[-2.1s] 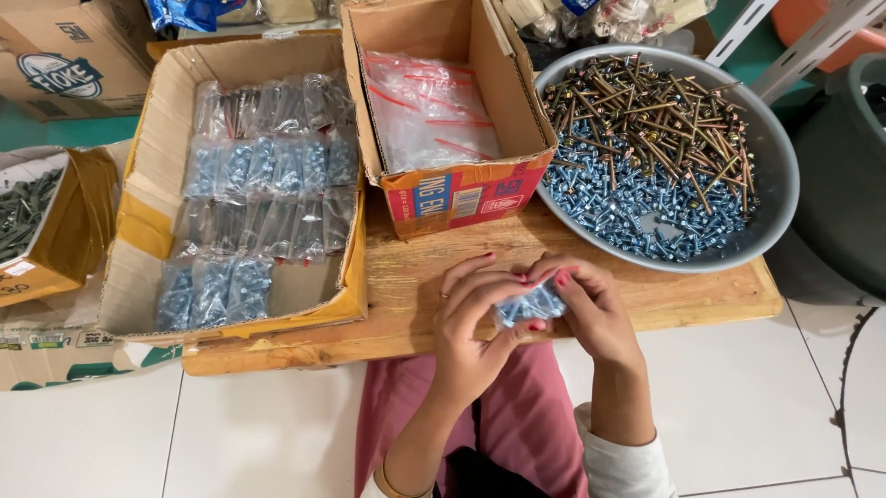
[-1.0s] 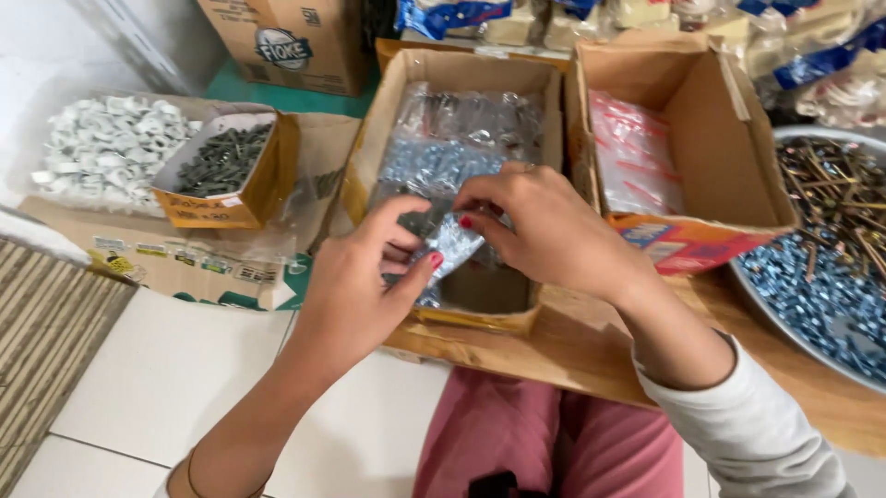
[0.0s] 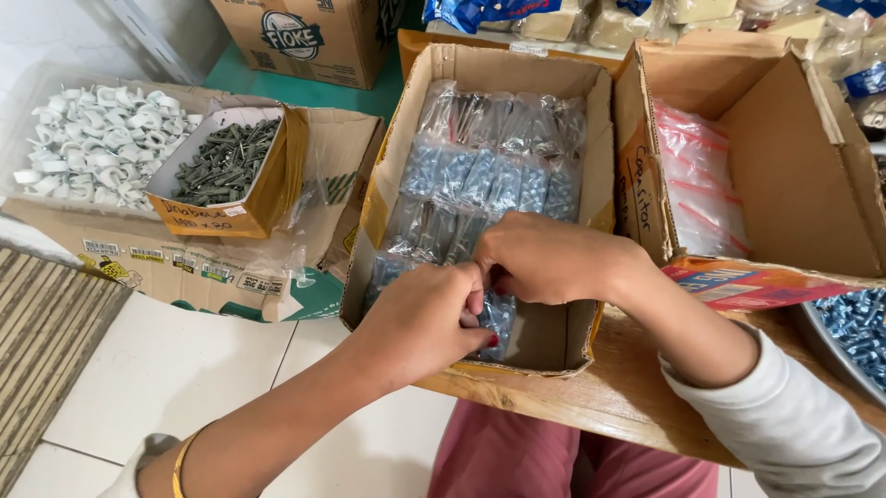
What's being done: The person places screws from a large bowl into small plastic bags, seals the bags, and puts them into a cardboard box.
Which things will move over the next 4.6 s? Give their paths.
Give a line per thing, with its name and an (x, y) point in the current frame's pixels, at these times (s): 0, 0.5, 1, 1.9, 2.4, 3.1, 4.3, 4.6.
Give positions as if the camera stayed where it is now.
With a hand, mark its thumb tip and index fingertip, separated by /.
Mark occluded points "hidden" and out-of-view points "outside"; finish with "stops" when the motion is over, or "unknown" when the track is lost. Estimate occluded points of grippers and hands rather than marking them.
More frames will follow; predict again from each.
left hand: (490, 341)/(469, 322) (472, 335)/(457, 320) (456, 317)/(435, 316) (545, 323)/(515, 320) (686, 201)/(706, 185) (687, 173)/(692, 178) outside outside
right hand: (492, 285)/(479, 293) (509, 312)/(485, 298) (505, 318)/(472, 285) (622, 243)/(578, 236) (704, 247)/(705, 229) (742, 199)/(752, 198) outside outside

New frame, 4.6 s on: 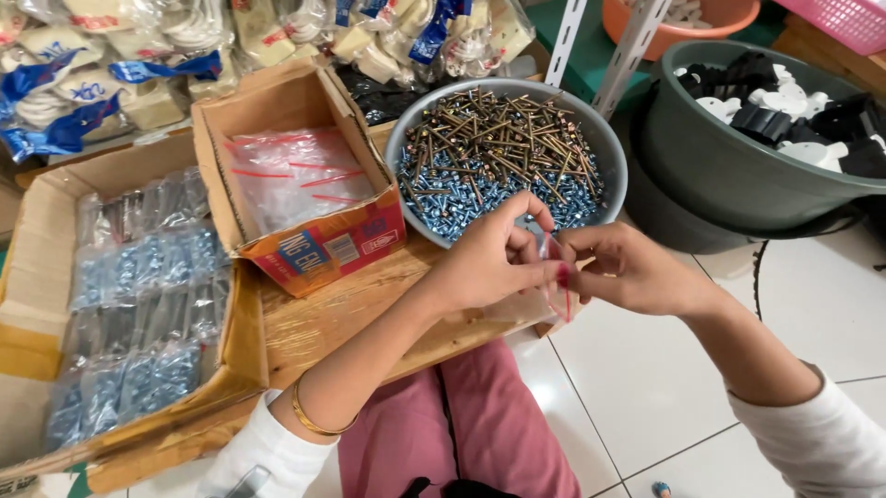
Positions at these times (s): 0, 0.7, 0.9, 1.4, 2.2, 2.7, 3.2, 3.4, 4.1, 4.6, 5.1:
clear zip bag with red seal strip: (555, 278) (505, 308) (509, 288) (485, 326) (486, 302) (495, 309) (487, 306) (479, 302) (491, 305) stops
left hand: (564, 271)/(549, 228) (541, 267)/(559, 278) (503, 294)/(571, 289) (504, 273)/(542, 295) (505, 268)/(553, 285) (517, 300)/(543, 286) (505, 293)/(540, 283) (495, 271)/(540, 281) (522, 302)/(541, 277) stops
right hand: (559, 290)/(565, 294) (521, 338)/(527, 334) (535, 286)/(542, 295) (506, 291)/(533, 317) (510, 242)/(508, 237) (513, 266)/(506, 267) (495, 241)/(488, 225) (496, 242)/(495, 230) (540, 261)/(548, 255) (520, 221)/(514, 199) (513, 236)/(526, 229)

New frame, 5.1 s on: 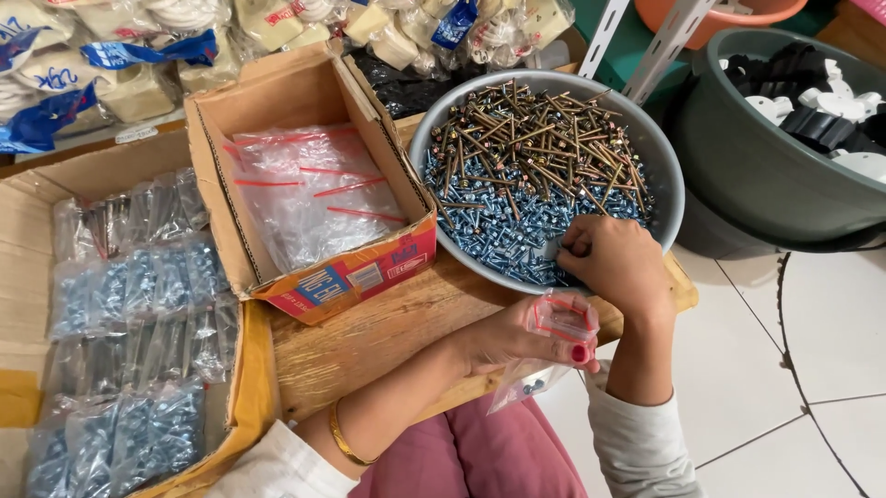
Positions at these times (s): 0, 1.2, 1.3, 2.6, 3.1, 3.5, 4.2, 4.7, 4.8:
left hand: (587, 357)/(600, 322) (587, 371)/(597, 334) (587, 370)/(598, 334) (584, 355)/(595, 329) (581, 351)/(592, 327) (583, 349)/(599, 327) (577, 336)/(593, 325) stops
right hand: (556, 258)/(570, 251) (548, 258)/(536, 245) (536, 267)/(525, 255) (526, 268)/(511, 245) (534, 261)/(528, 257) (560, 320)/(546, 321) (530, 261)/(529, 247) (544, 252)/(529, 234) (564, 270)/(556, 271)

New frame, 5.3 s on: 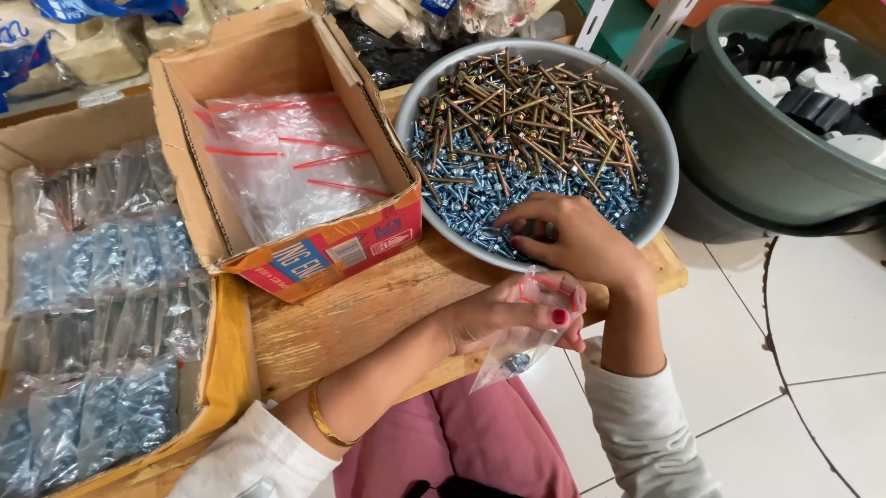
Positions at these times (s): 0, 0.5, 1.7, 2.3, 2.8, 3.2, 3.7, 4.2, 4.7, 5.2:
left hand: (568, 314)/(585, 306) (569, 316)/(588, 303) (569, 325)/(588, 313) (560, 338)/(583, 314) (553, 334)/(573, 316) (557, 335)/(578, 316) (560, 336)/(580, 315) stops
right hand: (510, 241)/(497, 224) (555, 254)/(549, 267) (521, 233)/(513, 227) (556, 296)/(533, 280) (523, 235)/(501, 227) (512, 231)/(525, 217) (517, 231)/(507, 228) (556, 263)/(564, 260) (555, 220)/(558, 227) (544, 242)/(523, 238)

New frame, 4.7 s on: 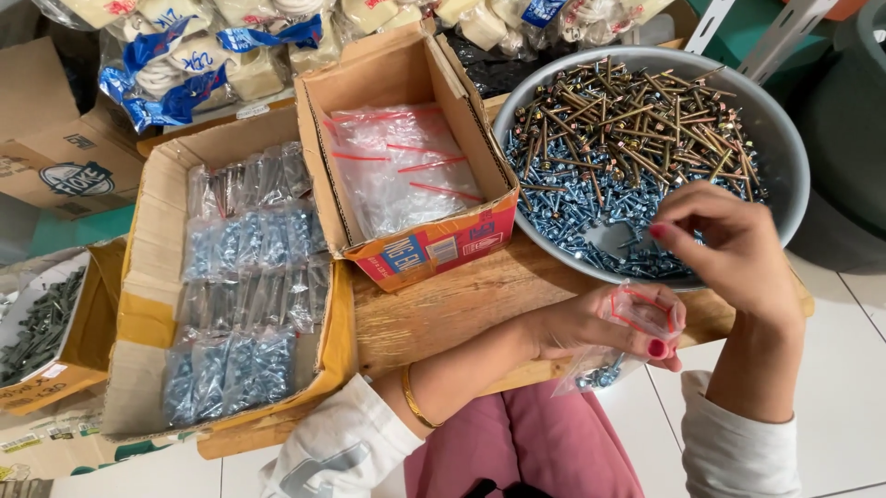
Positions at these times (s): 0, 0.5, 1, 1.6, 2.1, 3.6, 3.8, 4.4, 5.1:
right hand: (655, 228)/(658, 235) (638, 251)/(616, 245) (701, 298)/(698, 296) (617, 245)/(600, 229) (623, 250)/(619, 253) (641, 238)/(624, 225) (611, 229)/(605, 197) (617, 219)/(613, 221) (616, 219)/(614, 208)

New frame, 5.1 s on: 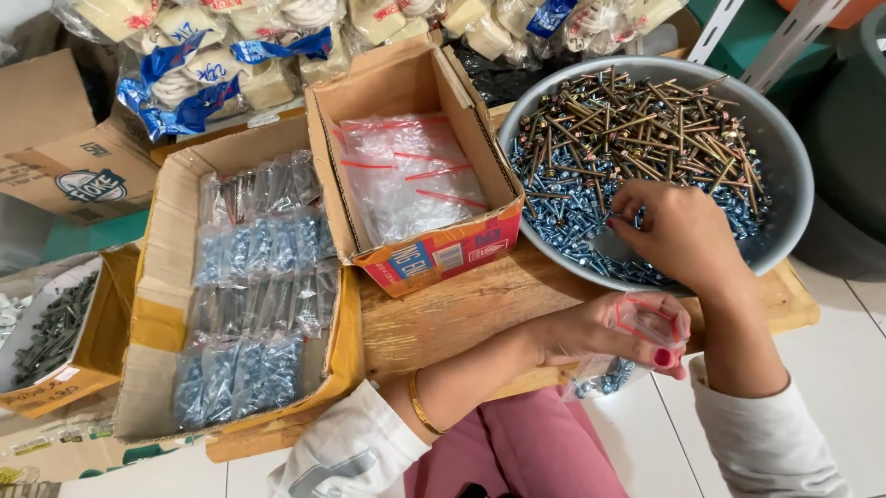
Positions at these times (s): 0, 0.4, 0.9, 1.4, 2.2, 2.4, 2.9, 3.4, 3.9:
right hand: (620, 224)/(617, 214) (650, 280)/(654, 285) (608, 231)/(596, 222) (613, 228)/(608, 226) (603, 225)/(597, 216) (606, 217)/(596, 223) (647, 283)/(619, 274) (610, 237)/(618, 235) (665, 328)/(647, 322)

